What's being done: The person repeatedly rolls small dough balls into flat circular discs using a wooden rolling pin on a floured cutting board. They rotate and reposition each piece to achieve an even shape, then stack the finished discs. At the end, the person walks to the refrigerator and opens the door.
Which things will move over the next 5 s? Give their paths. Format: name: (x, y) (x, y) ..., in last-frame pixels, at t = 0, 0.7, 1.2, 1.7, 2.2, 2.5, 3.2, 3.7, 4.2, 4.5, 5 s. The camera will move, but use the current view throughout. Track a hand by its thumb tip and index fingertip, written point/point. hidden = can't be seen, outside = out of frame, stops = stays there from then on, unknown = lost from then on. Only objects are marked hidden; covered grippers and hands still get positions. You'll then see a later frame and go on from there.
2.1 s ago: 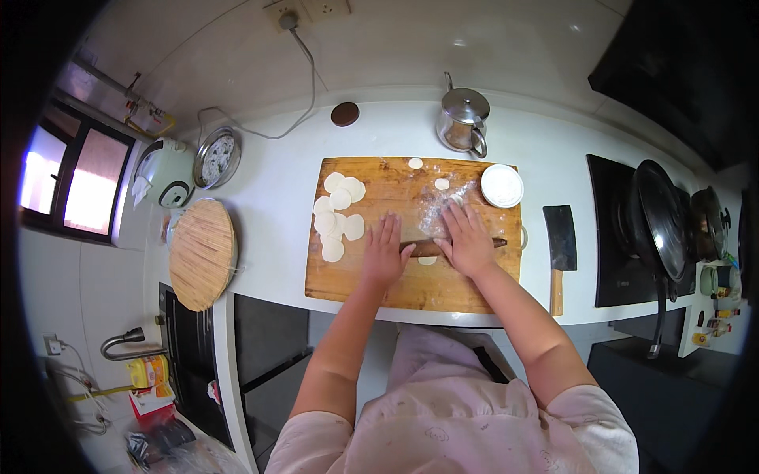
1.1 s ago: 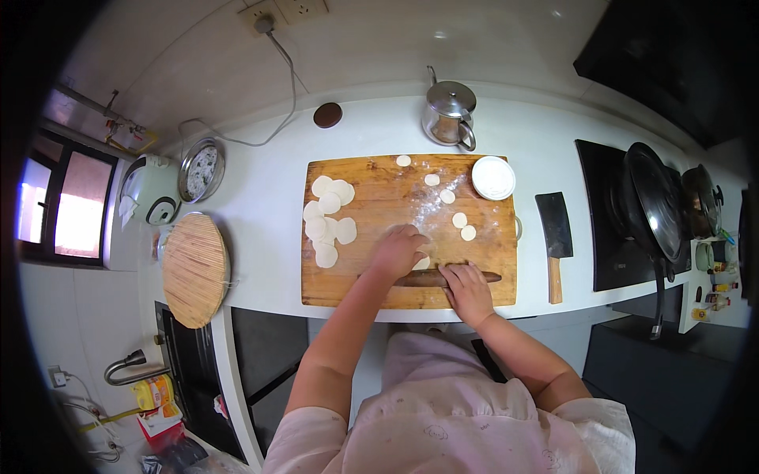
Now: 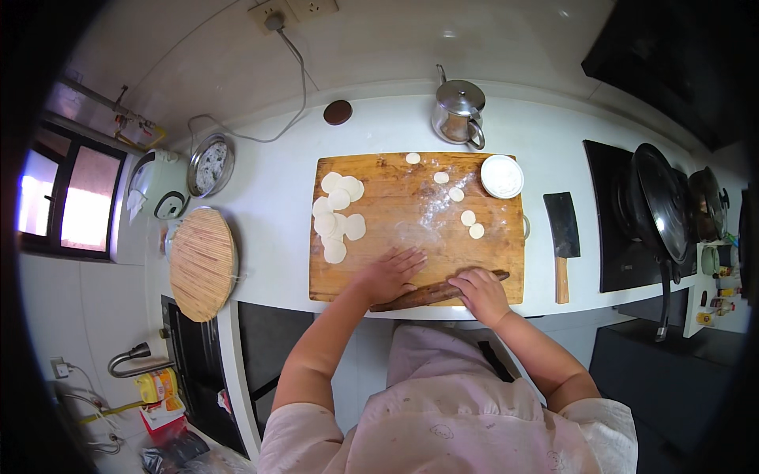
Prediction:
wooden rolling pin: (438, 292) (425, 249) (422, 251) (426, 248) (432, 282) (435, 272) (427, 257) (430, 263) (433, 282) (431, 274) (427, 275)
white dough disc: (404, 256) (420, 263) (420, 263) (420, 263) (432, 263) (427, 260) stops
left hand: (410, 286)/(422, 259) (406, 241)/(394, 211) (400, 252)/(383, 222) (406, 247)/(389, 219) (428, 277)/(427, 251) (413, 293)/(402, 260) (402, 266)/(381, 236) (409, 273)/(395, 239) (411, 298)/(404, 265) (411, 301)/(397, 269) (405, 300)/(391, 267)
right hand: (462, 295)/(451, 280) (440, 238)/(444, 208) (435, 246)/(437, 212) (440, 238)/(447, 205) (459, 289)/(451, 271) (459, 277)/(452, 254) (436, 256)/(434, 224) (445, 272)/(450, 235) (455, 298)/(452, 274) (454, 282)/(445, 260) (442, 288)/(440, 254)

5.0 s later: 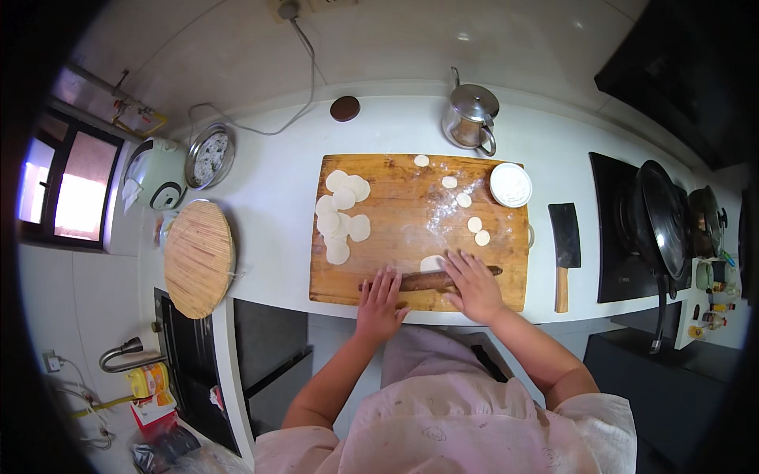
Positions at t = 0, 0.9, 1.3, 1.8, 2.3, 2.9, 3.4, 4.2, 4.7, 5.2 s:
wooden rolling pin: (431, 280) (433, 290) (441, 291) (440, 291) (435, 292) (436, 293) (438, 292) (437, 293) (447, 285) (442, 247)
white dough disc: (433, 264) (437, 267) (436, 269) (434, 274) (400, 245) (360, 211) stops
white dough disc: (474, 224) (474, 224) (474, 224) (474, 224) (474, 224) (440, 231) (410, 236) (429, 248) (444, 257) (444, 257)
left hand: (406, 303)/(394, 270) (432, 261)/(429, 248) (431, 265)/(426, 258) (427, 268)/(425, 265) (386, 216)/(388, 200) (421, 238)/(429, 220) (408, 242)/(403, 233) (415, 270)/(423, 235) (414, 278)/(410, 243) (422, 249)/(412, 213)
right hand: (445, 293)/(445, 259) (460, 301)/(455, 280) (467, 302)/(463, 282) (466, 302)/(462, 283) (462, 301)/(461, 282) (461, 303)/(461, 282) (463, 302)/(462, 282) (462, 303)/(461, 282) (470, 296)/(469, 275) (460, 246)/(473, 212)

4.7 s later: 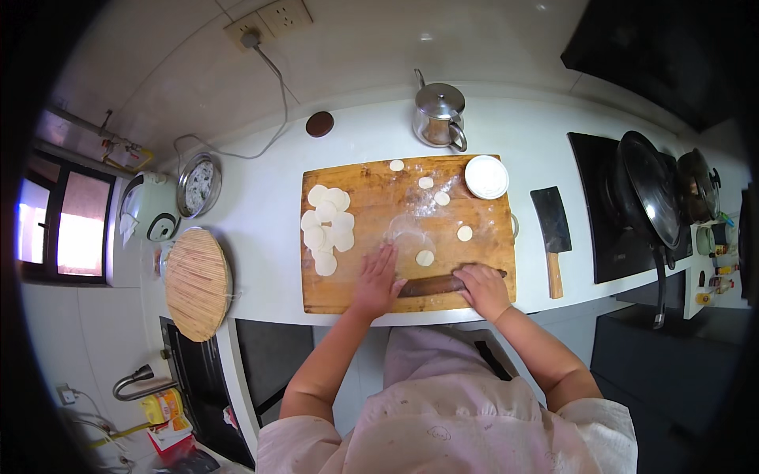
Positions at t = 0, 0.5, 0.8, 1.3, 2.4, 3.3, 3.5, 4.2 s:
wooden rolling pin: (436, 284) (427, 248) (424, 259) (427, 276) (429, 284) (423, 251) (423, 270) (424, 251)
left hand: (403, 282)/(395, 248) (408, 252)/(394, 218) (404, 272)/(387, 239) (409, 271)/(401, 249) (417, 274)/(421, 244) (399, 253)/(388, 222) (398, 282)/(390, 252) (402, 251)/(391, 222)
right hand: (461, 293)/(457, 273) (445, 245)/(453, 210) (440, 265)/(445, 229) (448, 294)/(448, 264) (452, 292)/(446, 272) (437, 243)/(444, 210) (439, 282)/(439, 245) (440, 250)/(450, 215)

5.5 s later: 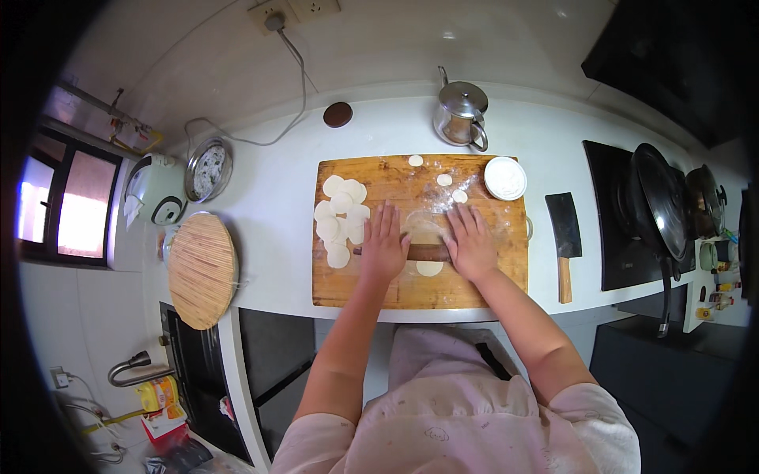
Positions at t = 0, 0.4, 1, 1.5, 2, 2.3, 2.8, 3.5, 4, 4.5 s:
wooden rolling pin: (427, 252) (423, 272) (423, 279) (425, 289) (420, 254) (422, 275) (423, 275) (419, 291) (436, 278) (436, 279)
white dough disc: (429, 267) (429, 267) (430, 261) (426, 264) (426, 264) (426, 264) (426, 264) (385, 228) (342, 208) (342, 208)
left hand: (407, 236)/(395, 206) (406, 276)/(386, 248) (419, 276)/(421, 255) (411, 283)/(409, 262) (405, 249)/(387, 220) (411, 285)/(397, 252) (414, 257)/(408, 238) (373, 227)/(371, 221) (409, 193)/(408, 172) (412, 180)/(408, 165)
right hand: (446, 242)/(452, 214) (439, 272)/(438, 239) (447, 294)/(445, 268) (453, 299)/(443, 281) (434, 242)/(438, 214) (440, 284)/(440, 249) (448, 291)/(448, 261) (454, 298)/(446, 279) (465, 287)/(463, 267) (463, 290)/(462, 268)

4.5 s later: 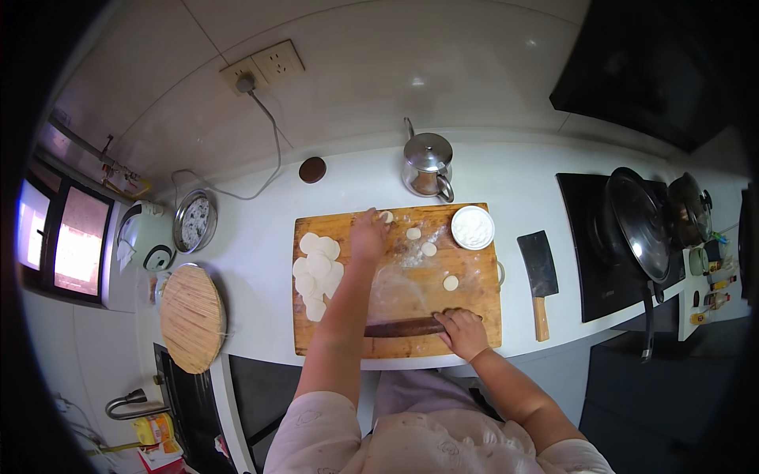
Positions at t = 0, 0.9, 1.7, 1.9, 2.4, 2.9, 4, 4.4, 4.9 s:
wooden rolling pin: (413, 327) (412, 325) (412, 327) (414, 335) (413, 311) (413, 313) (411, 329) stops
white dough disc: (387, 217) (399, 278) (407, 291) (408, 294) (413, 302) (413, 302) (407, 315) (390, 282) (399, 295)
left hand: (386, 231)/(382, 216) (401, 285)/(399, 273) (409, 311)/(415, 280) (403, 325)/(414, 298) (391, 322)/(382, 291) (394, 323)/(380, 292) (406, 310)/(406, 303) (391, 295)/(388, 288) (410, 320)/(413, 288)
right hand: (440, 335)/(437, 315) (440, 333)/(437, 314) (440, 333)/(435, 316) (440, 336)/(433, 321) (434, 316)/(438, 292) (430, 319)/(436, 287) (435, 338)/(427, 321) stops

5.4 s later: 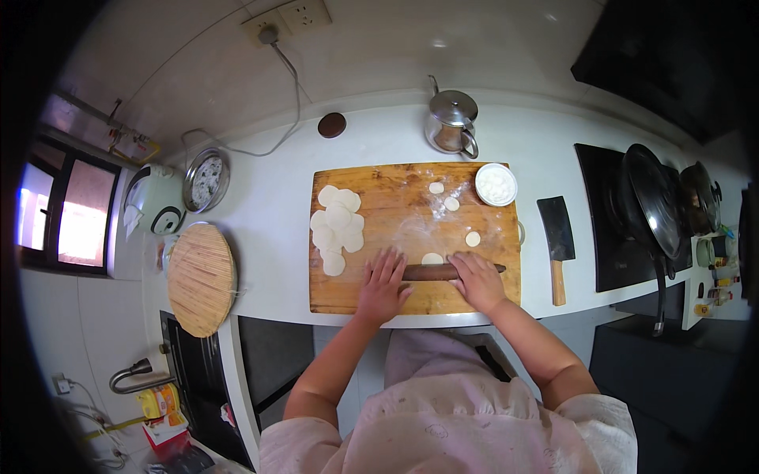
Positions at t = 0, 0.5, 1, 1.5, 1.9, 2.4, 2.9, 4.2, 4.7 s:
wooden rolling pin: (433, 273) (435, 273) (433, 269) (435, 257) (433, 287) (419, 288) stops
white dough disc: (433, 260) (433, 260) (433, 260) (433, 260) (436, 265) (413, 271) stops
left hand: (409, 283)/(401, 251) (411, 278)/(403, 244) (409, 270)/(404, 238) (413, 250)/(410, 225) (425, 272)/(433, 255) (396, 288)/(390, 262) (396, 274)/(383, 244) (401, 284)/(391, 256) (400, 292)/(390, 262)
right hand: (455, 280)/(452, 255) (448, 285)/(453, 252) (447, 282)/(456, 248) (453, 259)/(463, 229) (453, 298)/(444, 281) (438, 300)/(432, 276) (431, 281)/(432, 251) (429, 294)/(430, 260) (430, 297)/(435, 260)

